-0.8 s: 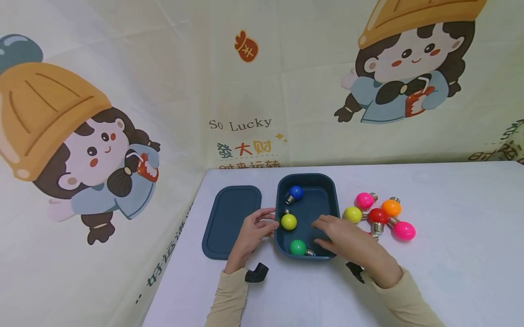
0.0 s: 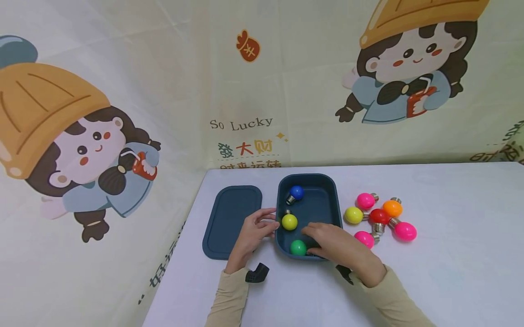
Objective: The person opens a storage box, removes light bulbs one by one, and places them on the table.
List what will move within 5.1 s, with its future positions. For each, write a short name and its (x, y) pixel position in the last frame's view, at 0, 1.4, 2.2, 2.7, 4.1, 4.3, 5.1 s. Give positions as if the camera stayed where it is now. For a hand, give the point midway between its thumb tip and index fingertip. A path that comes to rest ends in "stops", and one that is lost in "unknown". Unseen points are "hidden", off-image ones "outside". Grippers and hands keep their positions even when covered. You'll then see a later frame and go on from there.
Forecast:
green light bulb: (298, 248) (295, 240) (304, 229) (320, 225) (354, 221) stops
right hand: (306, 248) (298, 241) (310, 233) (325, 230) (359, 228) stops

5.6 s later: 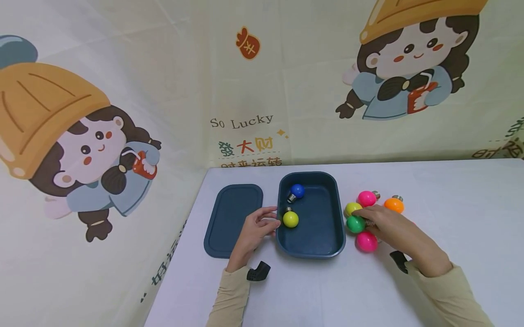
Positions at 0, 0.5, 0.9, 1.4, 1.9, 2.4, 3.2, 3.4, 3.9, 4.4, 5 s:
right hand: (362, 228) (362, 230) (351, 226) (337, 221) (320, 215) (305, 213) (291, 219) stops

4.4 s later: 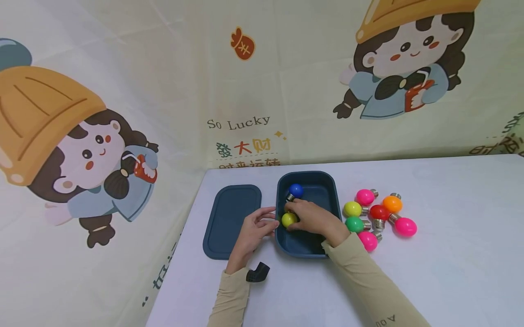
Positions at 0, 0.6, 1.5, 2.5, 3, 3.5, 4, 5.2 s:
yellow light bulb: (289, 220) (292, 218) (298, 209) (318, 208) (336, 205) (359, 203) (379, 203) (416, 212)
right hand: (286, 223) (288, 220) (297, 214) (318, 214) (337, 209) (360, 210) (380, 211) (418, 219)

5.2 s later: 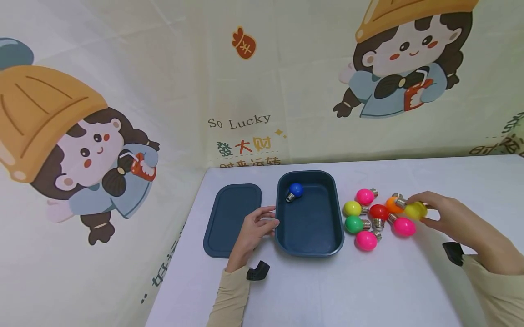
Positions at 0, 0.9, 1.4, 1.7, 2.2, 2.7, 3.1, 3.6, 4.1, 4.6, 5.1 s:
right hand: (417, 218) (418, 219) (414, 218) (413, 211) (400, 209) (380, 202) (359, 201) (338, 195) (316, 193) (304, 193) (296, 192)

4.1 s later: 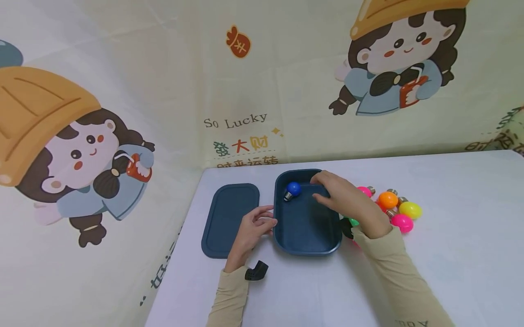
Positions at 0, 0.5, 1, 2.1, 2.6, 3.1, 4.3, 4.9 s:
blue light bulb: (294, 189) (294, 189) (293, 189) (292, 194) (295, 194) (304, 190) (339, 189) (363, 193)
right hand: (313, 191) (301, 192) (294, 191) (291, 195) (294, 195) (302, 191) (340, 193) (366, 198)

